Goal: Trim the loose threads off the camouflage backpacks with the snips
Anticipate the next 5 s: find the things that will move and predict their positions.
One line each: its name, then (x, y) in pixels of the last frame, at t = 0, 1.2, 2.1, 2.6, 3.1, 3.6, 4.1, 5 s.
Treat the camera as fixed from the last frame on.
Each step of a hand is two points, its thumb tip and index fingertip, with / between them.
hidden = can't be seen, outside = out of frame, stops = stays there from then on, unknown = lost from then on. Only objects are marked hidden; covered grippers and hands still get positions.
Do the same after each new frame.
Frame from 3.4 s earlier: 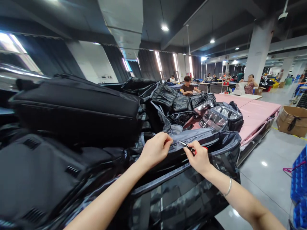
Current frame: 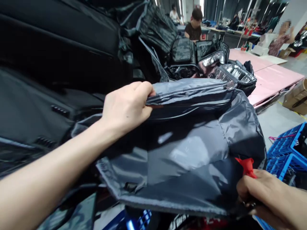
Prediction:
black thread snips with red handle: hidden (201, 157) (199, 173) (197, 174) (202, 169) (202, 171) (199, 173) (198, 170)
camouflage backpack with gray lining: (177, 150) (175, 138) (172, 140) (173, 140) (173, 140) (173, 139) (173, 140) (163, 142)
left hand: (155, 102)/(149, 96) (179, 175)/(180, 170) (182, 170)/(185, 177) (183, 170)/(185, 176) (183, 171)/(183, 175) (183, 171)/(183, 175) (182, 171)/(183, 176) (164, 177)/(161, 181)

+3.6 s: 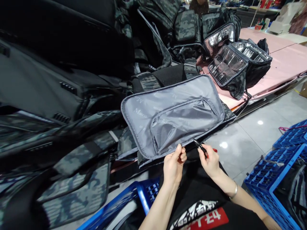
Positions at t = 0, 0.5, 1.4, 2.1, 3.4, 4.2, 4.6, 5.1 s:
black thread snips with red handle: (202, 149) (199, 151) (198, 147) (193, 142) (224, 141) (220, 134) (218, 132) (218, 130)
camouflage backpack with gray lining: (173, 115) (173, 116) (162, 117) (161, 118) (159, 119) (162, 116) stops
left hand: (183, 146)/(183, 150) (182, 146)/(182, 151) (163, 150)/(161, 154) (169, 147)/(167, 148) (167, 146)/(166, 150) (158, 137)/(167, 137) (158, 135)/(166, 137) (158, 133)/(165, 138)
right hand: (201, 151)/(200, 147) (197, 153)/(196, 150) (199, 149)/(195, 145) (189, 146)/(189, 144) (218, 138)/(217, 141) (212, 130)/(213, 133) (210, 129)/(213, 133) (213, 127)/(216, 133)

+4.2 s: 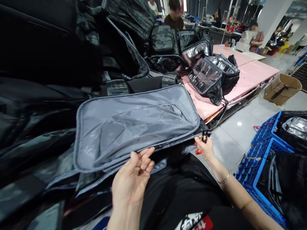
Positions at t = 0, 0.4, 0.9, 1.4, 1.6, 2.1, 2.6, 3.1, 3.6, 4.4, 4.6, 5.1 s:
black thread snips with red handle: (203, 140) (202, 139) (201, 137) (202, 137) (201, 138) (200, 139) (191, 146) (186, 147) (212, 145) (206, 143) (207, 143) (206, 146)
camouflage backpack with gray lining: (140, 130) (139, 129) (140, 129) (140, 128) (140, 128) (140, 131) (139, 132) (138, 132) (138, 131) (138, 131) (138, 131) (152, 128)
left hand: (136, 154)/(147, 152) (136, 152)/(145, 153) (136, 150)/(145, 154) (137, 148)/(142, 157) (138, 148)/(146, 153) (170, 148)/(171, 144) (167, 141)/(169, 144) (166, 142)/(169, 145) unknown
right hand: (195, 138)/(197, 140) (193, 137)/(197, 140) (195, 135)/(200, 140) (193, 135)/(198, 138) (194, 136)/(196, 139) (192, 138)/(196, 143) (187, 148)/(186, 145) (184, 150)/(181, 149) (207, 142)/(207, 144) (201, 142)/(204, 144) (201, 142)/(204, 145) (201, 144)/(206, 148)

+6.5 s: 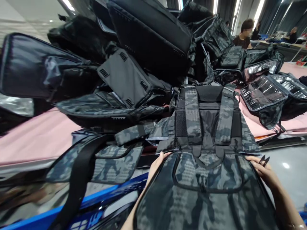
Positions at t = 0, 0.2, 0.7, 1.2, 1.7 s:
black thread snips with red handle: (263, 162) (255, 158) (271, 142) (269, 157) (220, 160)
camouflage backpack with gray lining: (207, 147) (207, 147) (212, 135) (212, 136) (211, 130)
right hand: (252, 163)/(248, 159) (245, 159)/(244, 155) (256, 140)/(255, 141) (258, 149)/(258, 148) (216, 161)/(218, 156)

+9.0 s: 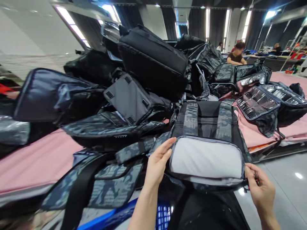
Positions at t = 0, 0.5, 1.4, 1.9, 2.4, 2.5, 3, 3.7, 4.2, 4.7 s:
black thread snips with red handle: (257, 181) (256, 176) (202, 178) (201, 178) (210, 171) (209, 173) (205, 176) (247, 166) (238, 195) (234, 193)
camouflage backpack with gray lining: (208, 141) (206, 146) (205, 142) (205, 141) (205, 142) (205, 142) (205, 142) (203, 145) (204, 142) (204, 142)
left hand: (172, 150)/(171, 140) (180, 180)/(187, 184) (201, 185)/(204, 192) (198, 186)/(198, 184) (193, 188)/(194, 181) (193, 186)/(194, 179) (195, 188)/(195, 179) (196, 189)/(196, 177) (215, 186)/(215, 184) (217, 187)/(218, 185)
right hand: (246, 170)/(245, 167) (250, 181)/(250, 167) (204, 177)/(198, 175) (204, 178)/(198, 177) (206, 176)/(203, 170) (207, 178)/(203, 172) (207, 178)/(201, 175) (241, 170)/(241, 162) (232, 196)/(233, 190) (228, 197)/(228, 191)

